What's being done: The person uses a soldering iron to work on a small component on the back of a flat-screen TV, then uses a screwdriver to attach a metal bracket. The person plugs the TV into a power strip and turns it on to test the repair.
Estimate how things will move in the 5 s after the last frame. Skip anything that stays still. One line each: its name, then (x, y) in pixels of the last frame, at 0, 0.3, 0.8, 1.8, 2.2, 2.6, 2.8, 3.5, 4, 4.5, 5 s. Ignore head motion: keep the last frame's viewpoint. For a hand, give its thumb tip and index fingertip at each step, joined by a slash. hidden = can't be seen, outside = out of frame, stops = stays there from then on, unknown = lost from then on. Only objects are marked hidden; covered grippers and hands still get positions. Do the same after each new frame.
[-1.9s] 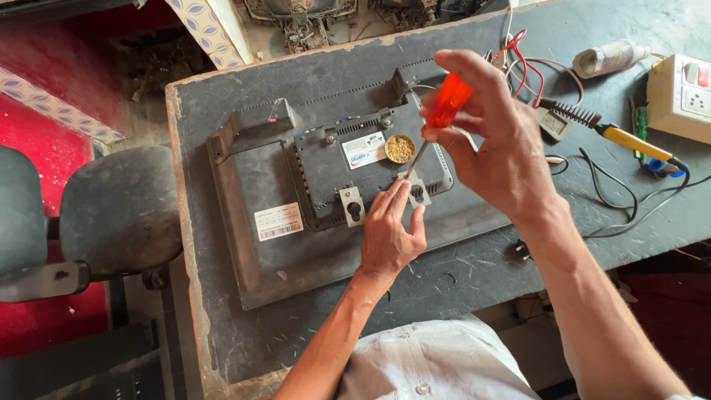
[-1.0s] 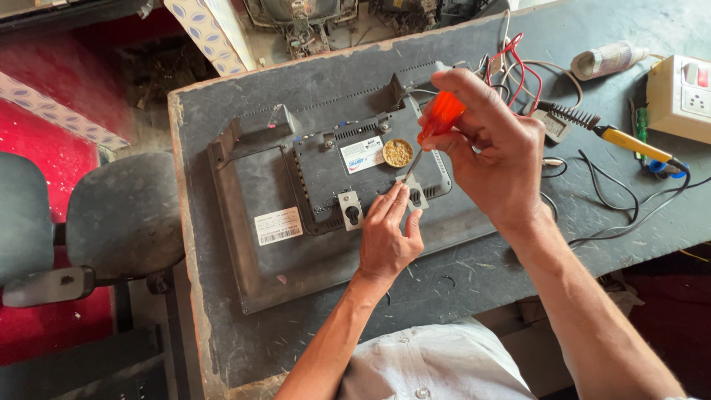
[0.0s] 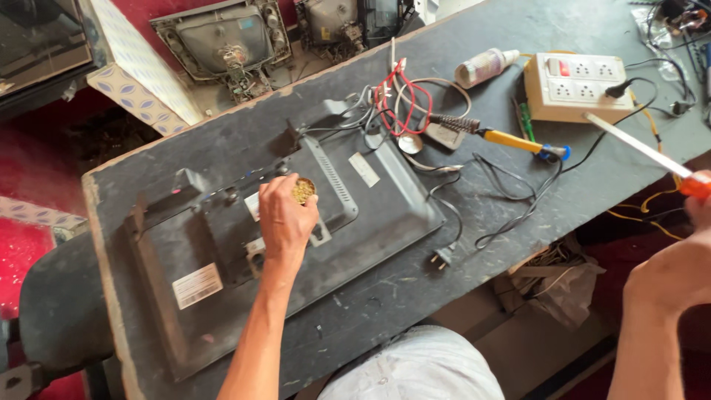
red-handled screwdriver: (678, 172) (621, 130) (531, 100) (528, 85) stops
round tin of yellow flux: (301, 191) (377, 190) (485, 189) (478, 199) stops
round metal tin lid: (410, 143) (410, 143) (410, 143) (410, 143) (410, 143) (410, 143) (410, 143) (410, 143) (410, 143) (409, 139) (420, 101)
white charger with red and white cables: (404, 102) (404, 102) (404, 102) (412, 115) (412, 106) (412, 106) (431, 95) (448, 105) (474, 73) (485, 61) (485, 61)
test bulb in printed sleeve: (484, 67) (484, 67) (484, 67) (484, 67) (484, 67) (484, 67) (484, 67) (484, 67) (523, 31) (514, 30) (514, 30)
left hand: (317, 194)/(301, 171) (459, 208)/(466, 198) (477, 220)/(488, 195) (343, 293)/(339, 282) (344, 271)/(340, 260) (350, 265)/(346, 254) (347, 262)/(344, 251) (380, 243)/(380, 235) (434, 234)/(432, 218) (429, 244)/(427, 227) (450, 269)/(450, 249)
right hand: outside/(696, 189) (606, 141)/(635, 139) (525, 136)/(518, 116) (410, 111)/(388, 101) (417, 93)/(402, 88) (421, 108)/(398, 96) (461, 94)/(446, 87) (443, 97)/(429, 91) (481, 61)/(483, 57) (417, 153)/(405, 128) (445, 126)/(436, 103)

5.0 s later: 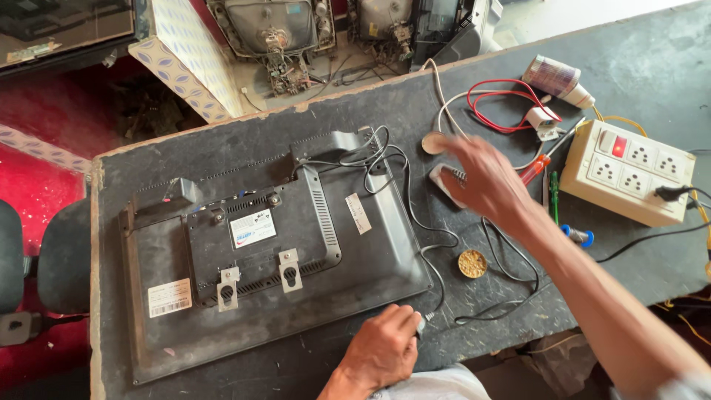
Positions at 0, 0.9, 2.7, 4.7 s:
black flat-screen TV: (269, 256) (269, 256) (281, 238) (227, 199)
black power cord with plug: (421, 323) (517, 333) (665, 208) (665, 208)
left hand: (416, 339)/(420, 319) (524, 302)/(512, 340) (161, 334)/(124, 335) (24, 216)/(12, 214)
right hand: (448, 182)/(442, 155) (558, 368)/(540, 354) (465, 234)/(453, 211) (515, 135)/(477, 152)

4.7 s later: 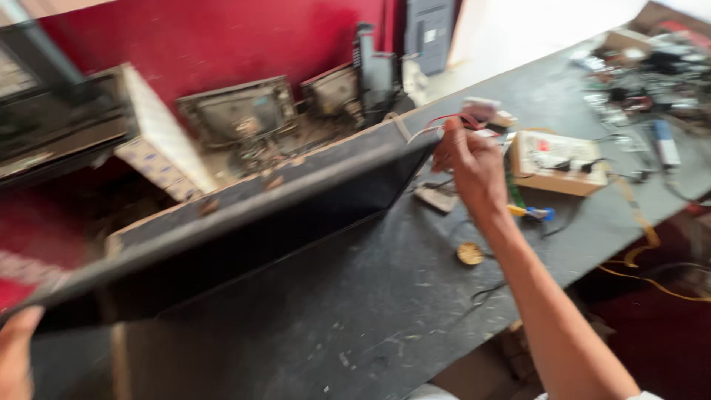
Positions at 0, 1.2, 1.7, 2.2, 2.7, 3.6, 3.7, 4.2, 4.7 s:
black flat-screen TV: (244, 239) (226, 235) (252, 253) (242, 257) (255, 253) (264, 250) (266, 251) (300, 225) (305, 215)
left hand: (30, 302)/(8, 309) (62, 300)/(94, 319) (101, 297)/(124, 323) (97, 308)/(110, 318) (113, 338)/(124, 345) (149, 388)/(155, 393) (149, 389)/(155, 394) (152, 395)/(159, 395) outside
right hand: (450, 123)/(431, 145) (389, 185)/(391, 201) (383, 189)/(381, 208) (386, 204)/(405, 223) (565, 158)/(550, 140) (548, 175)/(546, 168) (548, 176)/(546, 168) (556, 175)/(540, 177) unknown

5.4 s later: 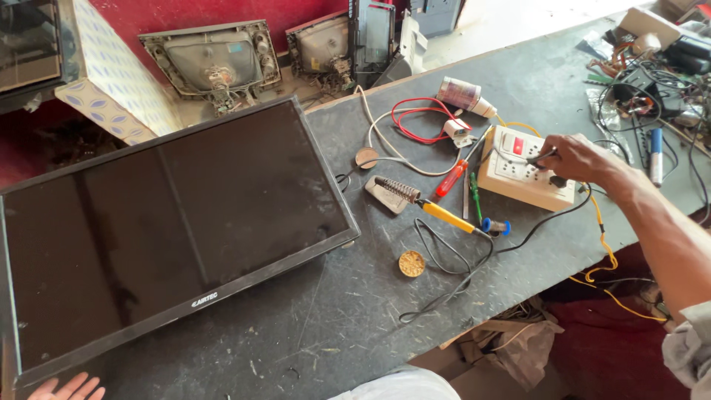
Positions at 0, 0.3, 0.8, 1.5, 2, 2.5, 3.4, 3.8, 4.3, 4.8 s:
black flat-screen TV: (172, 233) (172, 233) (172, 233) (172, 233) (172, 233) (172, 233) (184, 215) (173, 216) (173, 215) (182, 213)
black power cord with plug: (542, 159) (541, 163) (546, 143) (541, 148) (540, 145) (540, 147) (520, 166) stops
right hand: (541, 165)/(541, 161) (538, 164)/(538, 157) (548, 142)/(547, 137) (542, 150)/(542, 143) (540, 150)/(543, 142) (545, 149)/(546, 140) (371, 215)/(354, 223) (374, 213)/(355, 218) stops

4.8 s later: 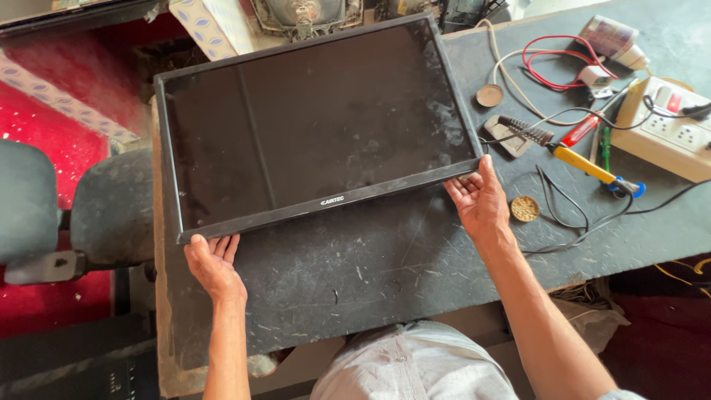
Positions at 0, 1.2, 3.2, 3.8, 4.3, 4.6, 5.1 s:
black flat-screen TV: (314, 128) (267, 174) (320, 138) (320, 138) (314, 139) (309, 170) (290, 225)
black power cord with plug: (695, 111) (695, 111) hidden (487, 167) (495, 159) (528, 177) (585, 114)
left hand: (194, 237)/(204, 233) (168, 250)/(178, 240) (565, 189)/(567, 132) (259, 248)/(218, 238) (209, 234)/(178, 213) (188, 264)/(159, 236) (91, 287)/(66, 261)
right hand: (489, 158)/(463, 163) outside outside (502, 141)/(484, 140) (474, 148)/(471, 138) (500, 161)/(495, 153) (542, 118)/(527, 125)

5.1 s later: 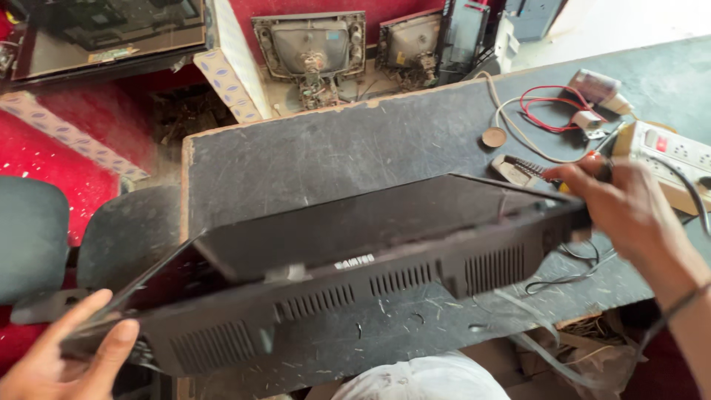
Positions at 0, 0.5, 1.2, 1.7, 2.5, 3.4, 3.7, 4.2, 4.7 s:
black flat-screen TV: (339, 267) (320, 187) (324, 146) (318, 142) (308, 142) (308, 137) (310, 136) (307, 136) (308, 130)
black power cord with plug: (605, 169) (545, 65) (438, 138) (361, 191) (374, 165) (378, 167) (382, 158) (386, 157) (375, 199)
left hand: (131, 325)/(106, 298) (124, 211)/(114, 212) (139, 131)/(106, 158) (138, 129)/(106, 155) (139, 127)/(109, 152) (302, 148)/(258, 76) (308, 146)/(261, 89) (301, 147)/(258, 87) (301, 142)/(254, 80)
right hand: (566, 171)/(550, 176) (512, 75)/(510, 103) (536, 99)/(517, 102) (334, 169)/(334, 157) (345, 138)/(363, 135) (369, 128)/(361, 82) (376, 127)/(362, 82) (387, 133)/(383, 86) (374, 172)/(375, 133)

